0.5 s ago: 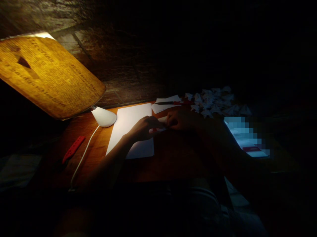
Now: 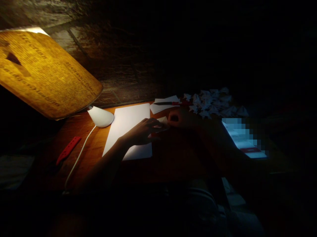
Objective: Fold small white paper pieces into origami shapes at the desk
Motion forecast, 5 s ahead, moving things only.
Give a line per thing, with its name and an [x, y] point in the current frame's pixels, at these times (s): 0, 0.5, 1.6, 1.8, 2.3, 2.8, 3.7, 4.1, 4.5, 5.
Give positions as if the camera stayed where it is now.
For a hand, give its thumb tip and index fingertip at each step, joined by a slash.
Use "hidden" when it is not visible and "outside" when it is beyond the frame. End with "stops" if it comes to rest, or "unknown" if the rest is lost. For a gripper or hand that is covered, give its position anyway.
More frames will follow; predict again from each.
small folded white paper piece: [163, 122] [160, 122] [161, 123] [161, 123] [160, 124] [159, 126] [158, 126] [157, 127] [156, 125] [154, 120]
left hand: [158, 139]/[165, 131] [157, 136]/[166, 130] [156, 136]/[162, 131] [155, 135]/[162, 131] [156, 128]/[160, 128] [159, 125]/[162, 124] [157, 130]/[162, 123] [155, 131]/[160, 125] [157, 125]/[155, 127] [154, 119]/[151, 123]
right hand: [168, 123]/[169, 125] [165, 127]/[168, 126] [168, 127]/[163, 127] [172, 125]/[169, 129] [172, 126]/[170, 130] [171, 126]/[167, 130] [166, 127]/[166, 126] [165, 129]/[162, 125] [160, 126]/[161, 127] [157, 121]/[161, 123]

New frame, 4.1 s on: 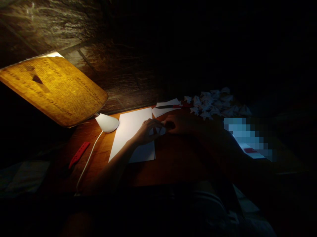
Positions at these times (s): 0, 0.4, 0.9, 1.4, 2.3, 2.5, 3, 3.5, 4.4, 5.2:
small folded white paper piece: [160, 130] [159, 129] [157, 124] [157, 122] [157, 119] [159, 121] [161, 132] [157, 117] [158, 124] [159, 125]
left hand: [159, 134]/[163, 128] [159, 128]/[158, 130] [157, 123]/[154, 126] [157, 121]/[150, 127] [158, 124]/[156, 119] [155, 121]/[154, 121] [161, 126]/[159, 125] [153, 119]/[149, 119] [158, 127]/[154, 129] [159, 129]/[154, 130]
right hand: [168, 131]/[165, 128] [163, 129]/[164, 130] [160, 124]/[163, 126] [159, 119]/[165, 123] [160, 118]/[164, 121] [158, 123]/[159, 116] [157, 125]/[163, 125] [162, 114]/[165, 116] unknown

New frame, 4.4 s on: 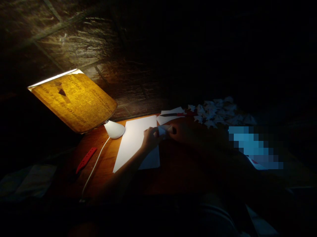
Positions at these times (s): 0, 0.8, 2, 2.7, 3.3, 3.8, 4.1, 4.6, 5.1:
small folded white paper piece: [163, 131] [164, 132] [165, 135] [166, 135] stops
left hand: [163, 135]/[159, 137] [164, 136]/[159, 137] [162, 138]/[164, 139] [162, 138]/[163, 138] [162, 139]/[164, 139] [161, 138]/[164, 140] [162, 138]/[165, 138] [162, 138]/[164, 135] [162, 138]/[166, 135]

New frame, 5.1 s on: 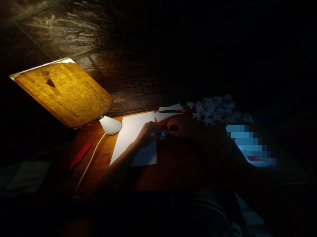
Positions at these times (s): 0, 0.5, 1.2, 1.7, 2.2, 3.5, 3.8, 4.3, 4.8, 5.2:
left hand: [159, 135]/[163, 132] [160, 135]/[163, 131] [161, 135]/[163, 132] [162, 133]/[160, 135] [162, 132]/[158, 136] [157, 130]/[157, 134] [157, 130]/[159, 133] [157, 132]/[157, 135] [161, 134]/[161, 134] [161, 135]/[165, 132]
right hand: [168, 133]/[168, 132] [168, 134]/[167, 132] [168, 136]/[167, 132] [167, 134]/[167, 135] [167, 134]/[166, 134] [167, 132]/[165, 134] [168, 131]/[166, 134] [166, 133]/[165, 135] [170, 123]/[170, 126] [168, 133]/[166, 132]

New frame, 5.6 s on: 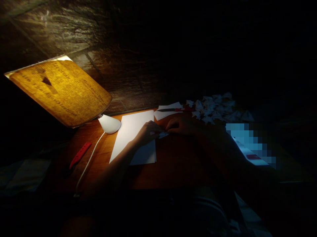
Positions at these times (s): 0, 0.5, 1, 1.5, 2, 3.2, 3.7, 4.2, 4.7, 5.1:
small folded white paper piece: [162, 134] [163, 134] [163, 133] [163, 134] [163, 133] [162, 130] [160, 126] [161, 125] [161, 128] [160, 128]
left hand: [161, 134]/[164, 132] [159, 134]/[165, 133] [155, 134]/[165, 134] [154, 135]/[166, 135] [155, 135]/[165, 136] [162, 131]/[162, 122] [160, 127]/[157, 133] stops
right hand: [168, 132]/[165, 132] [168, 132]/[165, 132] [169, 131]/[166, 130] [168, 130]/[166, 130] [166, 132]/[167, 131] [165, 130]/[163, 128] [162, 127]/[163, 128] [164, 124]/[163, 126] [164, 125]/[165, 128] [161, 127]/[164, 131]

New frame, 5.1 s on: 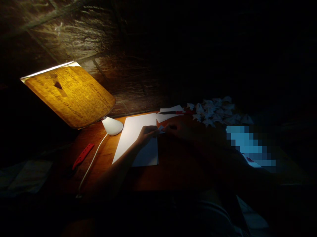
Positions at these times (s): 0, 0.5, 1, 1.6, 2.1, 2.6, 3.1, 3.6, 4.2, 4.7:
left hand: [162, 129]/[157, 136] [162, 131]/[162, 129] [162, 132]/[159, 131] [161, 132]/[156, 133] [163, 133]/[158, 133] [162, 132]/[155, 133] [160, 128]/[154, 131] [160, 128]/[154, 132] [164, 131]/[156, 137] [165, 134]/[158, 138]

